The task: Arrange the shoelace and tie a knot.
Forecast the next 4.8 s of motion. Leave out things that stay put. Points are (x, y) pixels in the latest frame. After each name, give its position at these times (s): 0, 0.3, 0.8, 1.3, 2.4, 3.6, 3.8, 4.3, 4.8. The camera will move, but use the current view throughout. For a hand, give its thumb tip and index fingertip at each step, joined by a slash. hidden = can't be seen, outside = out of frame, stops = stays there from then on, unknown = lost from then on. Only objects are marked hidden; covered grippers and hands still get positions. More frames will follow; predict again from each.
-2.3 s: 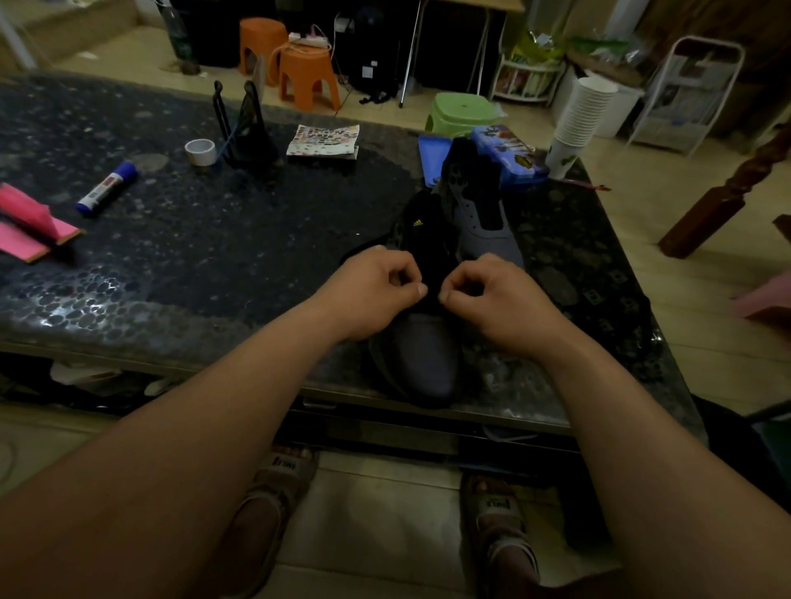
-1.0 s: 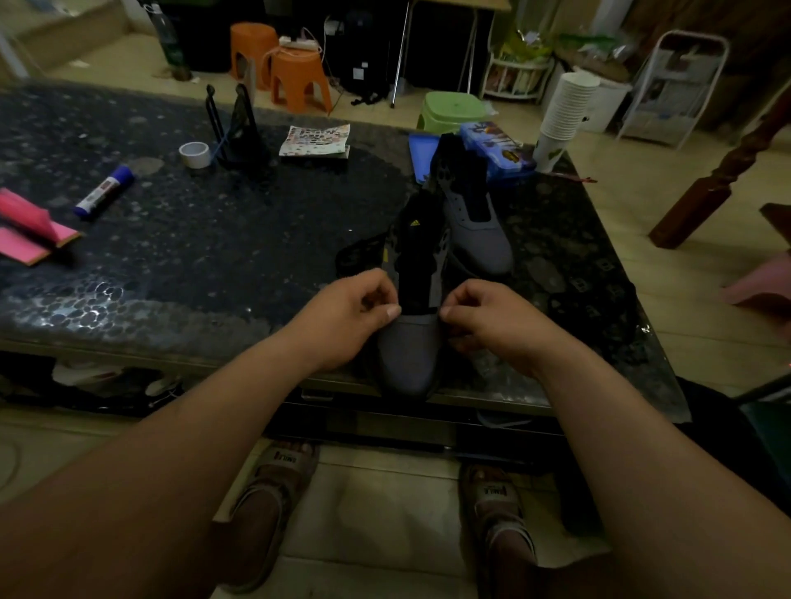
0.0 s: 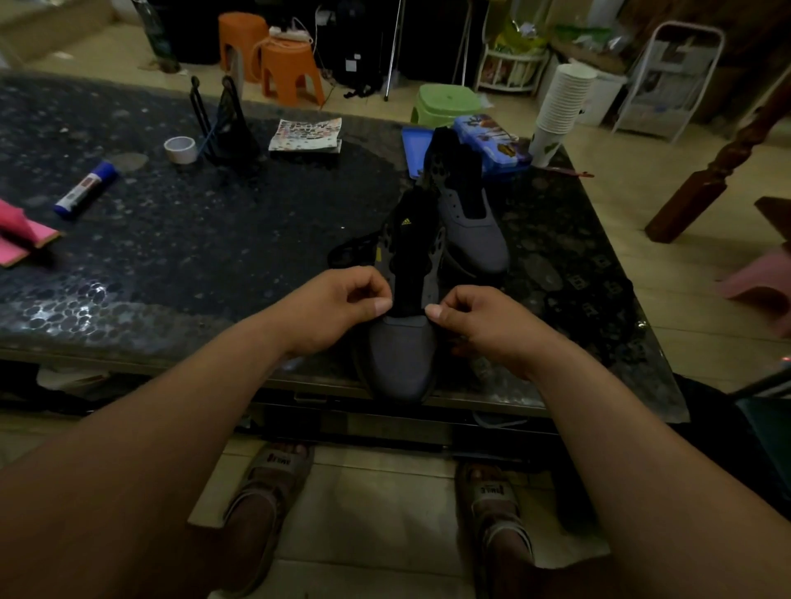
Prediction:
black shoelace: (408, 309) (410, 304) (395, 306) (394, 301) (409, 304) (449, 241) (465, 240) (439, 251) (392, 308)
left hand: (386, 305)/(389, 308) (383, 312)/(386, 302) (383, 314)/(386, 309) (378, 309)/(381, 306) (392, 295)/(373, 301) (411, 274)/(414, 292) (388, 262)/(382, 297) (460, 260)/(452, 280) (356, 300)/(322, 325)
right hand: (426, 306)/(440, 321) (433, 277)/(441, 280) (397, 290)/(390, 263) (408, 286)/(409, 292) (423, 294)/(441, 308) (530, 168)/(506, 177) (581, 174)/(562, 173) (460, 220)/(437, 219) (522, 248)/(506, 249)

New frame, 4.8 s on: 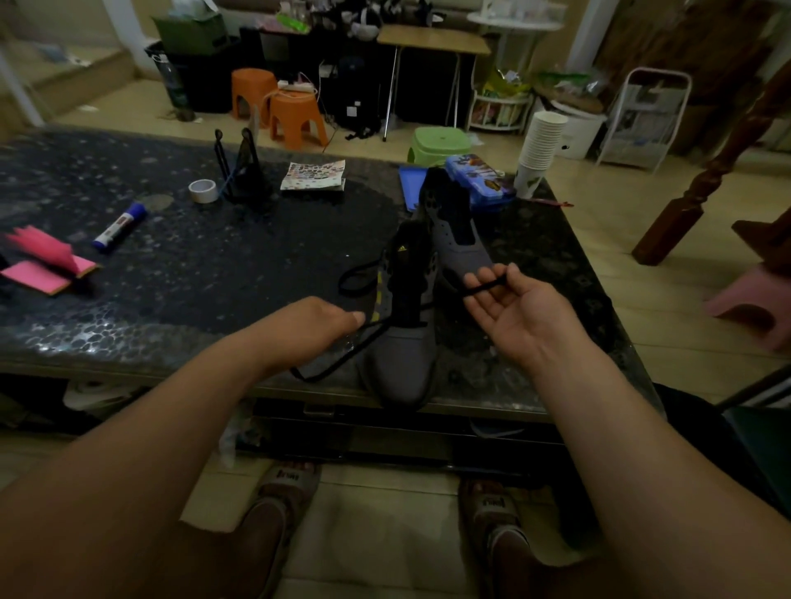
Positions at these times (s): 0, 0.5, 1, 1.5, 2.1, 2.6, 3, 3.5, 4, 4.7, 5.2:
black shoelace: (393, 321) (403, 353) (410, 355) (406, 354) (410, 354) (403, 355) (398, 367) (375, 340) (378, 296) (390, 292) (389, 292)
gray sneaker with yellow marks: (403, 319) (403, 319) (419, 316) (414, 323) (416, 327) (407, 316) stops
left hand: (362, 315)/(333, 336) (385, 298)/(385, 292) (425, 307)/(425, 296) (423, 307)/(424, 301) (425, 309)/(427, 307) (392, 275)/(398, 282) (372, 274)/(374, 272) (387, 271)/(373, 285) (343, 277)/(332, 277) (353, 260)/(344, 263) (359, 277)/(352, 285)
right hand: (504, 268)/(489, 269) (454, 312)/(445, 324) (437, 309)/(437, 324) (435, 311)/(437, 324) (434, 306)/(440, 320) (440, 317)/(440, 326) (449, 301)/(445, 292) (425, 340)/(436, 322) (426, 340)/(433, 322) (431, 335)/(434, 314) (437, 348)/(443, 346)

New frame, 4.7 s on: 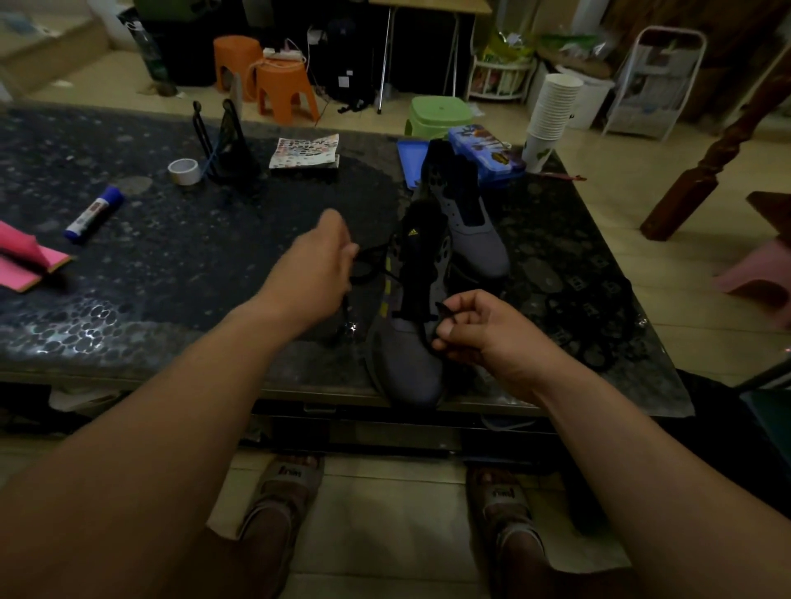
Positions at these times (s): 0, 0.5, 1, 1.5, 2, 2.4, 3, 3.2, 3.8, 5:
black shoelace: (393, 282) (392, 282) (436, 308) (438, 306) (380, 278) (384, 283) (381, 303) (397, 308) (378, 248) (415, 245)
left hand: (351, 247)/(341, 250) (358, 265)/(351, 274) (423, 288)/(427, 273) (424, 293)/(410, 288) (350, 267)/(374, 274) (358, 272)/(346, 285) (373, 291)/(365, 311) (386, 299)/(370, 316) (354, 232)/(360, 226) (414, 255)/(391, 238)
right hand: (440, 328)/(443, 305) (447, 343)/(453, 340) (461, 297)/(460, 307) (458, 298)/(456, 309) (422, 320)/(447, 307) (425, 327)/(451, 309) (424, 310)/(419, 301) (439, 292)/(418, 283) (411, 282)/(410, 280) (439, 219)/(439, 231)

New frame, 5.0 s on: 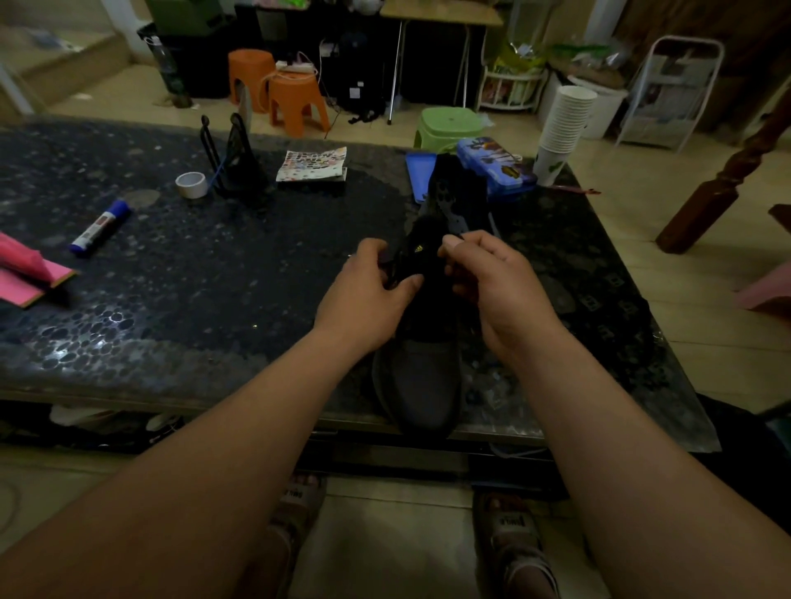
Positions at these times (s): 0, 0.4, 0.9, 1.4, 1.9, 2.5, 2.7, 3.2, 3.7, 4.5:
black shoelace: (420, 266) (390, 264) (385, 212) (396, 246) (425, 300) (434, 314) (436, 307) (400, 277) (370, 231) (463, 265)
left hand: (419, 276)/(395, 257) (353, 240)/(358, 242) (362, 237)/(351, 222) (387, 265)/(371, 225) (402, 317)/(417, 299) (422, 328)/(415, 324) (426, 299)/(421, 301) (390, 241)/(379, 238) (337, 171)/(342, 184) (367, 282)/(364, 284)
right hand: (445, 240)/(445, 253) (458, 247)/(449, 254) (449, 247)/(460, 220) (413, 288)/(415, 241) (456, 273)/(452, 264) (457, 305)/(446, 293) (466, 309)/(452, 304) (424, 308)/(418, 311) (431, 285)/(423, 268) (503, 273)/(514, 274)

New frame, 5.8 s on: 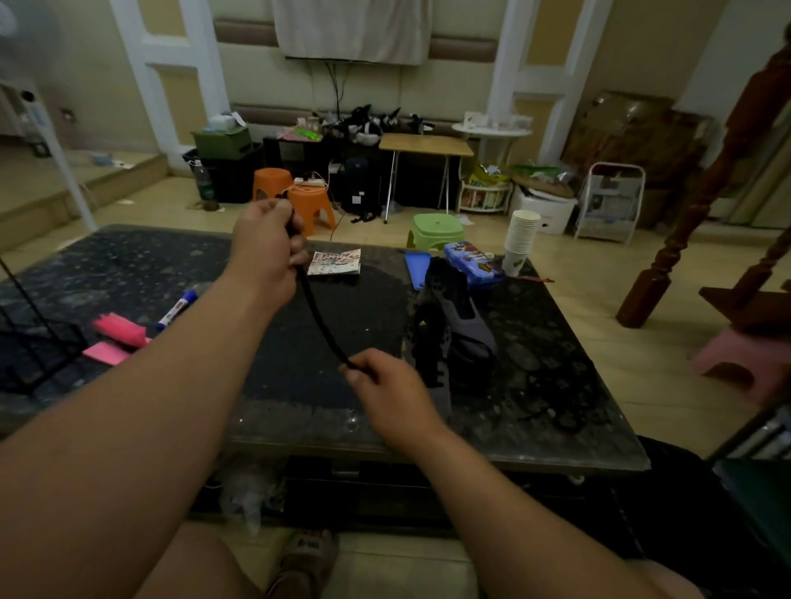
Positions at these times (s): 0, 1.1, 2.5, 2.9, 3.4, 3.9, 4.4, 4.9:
black shoelace: (319, 321) (407, 366) (391, 328) (389, 337) (392, 384) (407, 380) stops
gray sneaker with yellow marks: (431, 361) (431, 361) (431, 361) (431, 361) (431, 361) (418, 376) stops
left hand: (288, 210)/(292, 210) (396, 363)/(392, 366) (399, 331)/(404, 353) (389, 333)/(390, 349) (401, 331)/(397, 345) (399, 358)/(397, 367) (395, 360)/(393, 374) (399, 359)/(397, 375)
right hand: (347, 375)/(339, 375) (434, 344)/(421, 335) (383, 354)/(375, 362) (396, 321)/(395, 331) (411, 327)/(399, 326) (427, 360)/(422, 367) (423, 368)/(415, 367) (420, 368)/(415, 369)

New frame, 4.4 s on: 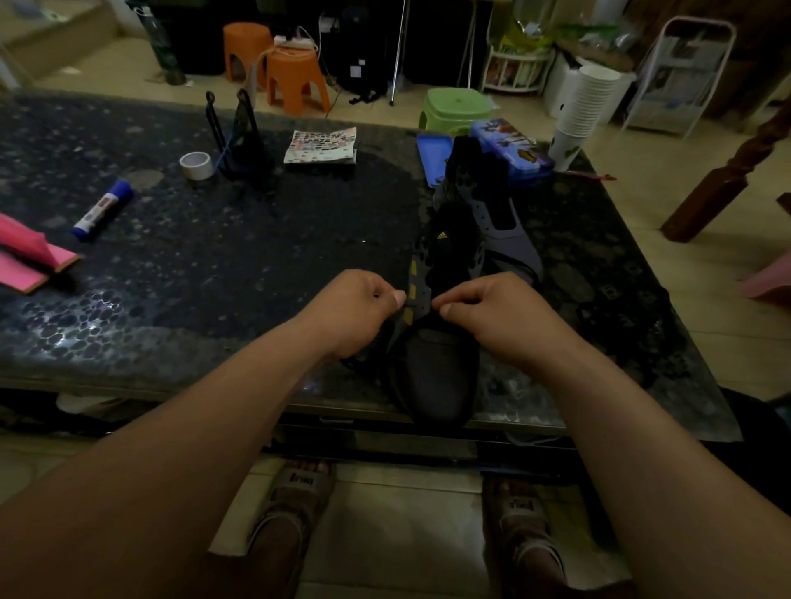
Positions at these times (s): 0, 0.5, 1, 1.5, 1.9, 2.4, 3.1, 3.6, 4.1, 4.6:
black shoelace: (418, 321) (421, 322) (425, 319) (425, 318) (423, 316) (425, 313) (431, 318) (443, 306) (448, 307) (445, 319)
left hand: (401, 290)/(398, 309) (407, 289)/(403, 311) (411, 288)/(395, 292) (412, 285)/(408, 301) (412, 294)/(404, 321) (418, 295)/(411, 317) (440, 339)/(407, 311) (438, 337)/(402, 313) (441, 339)/(388, 293) (440, 346)/(407, 307)
right hand: (442, 304)/(431, 301) (438, 304)/(431, 303) (437, 302)/(430, 301) (437, 300)/(430, 301) (436, 300)/(429, 300) (440, 300)/(425, 297) (447, 290)/(440, 299) (477, 276)/(486, 288) (493, 262)/(488, 290) (463, 310)/(483, 324)

